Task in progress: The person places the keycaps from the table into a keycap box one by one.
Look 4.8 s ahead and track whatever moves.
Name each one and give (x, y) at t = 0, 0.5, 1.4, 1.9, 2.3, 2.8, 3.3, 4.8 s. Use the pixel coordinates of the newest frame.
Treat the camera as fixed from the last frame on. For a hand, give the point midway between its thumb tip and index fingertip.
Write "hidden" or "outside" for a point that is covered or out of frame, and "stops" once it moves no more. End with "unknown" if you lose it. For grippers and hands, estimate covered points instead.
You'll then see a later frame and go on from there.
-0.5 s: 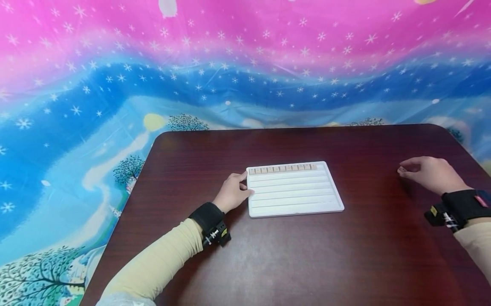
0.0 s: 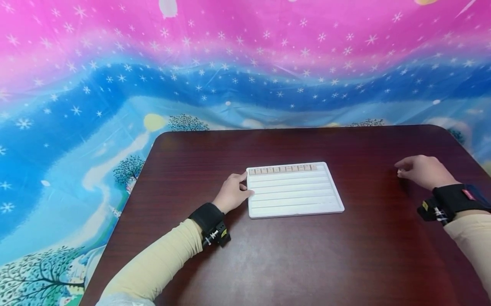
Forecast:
small beige keycap: (400, 171) (397, 169) (380, 165) (369, 164) (361, 161) (349, 162) (341, 163) hidden
right hand: (404, 171) (400, 169) (381, 167) (368, 165) (360, 162) (347, 164) (339, 165) unknown

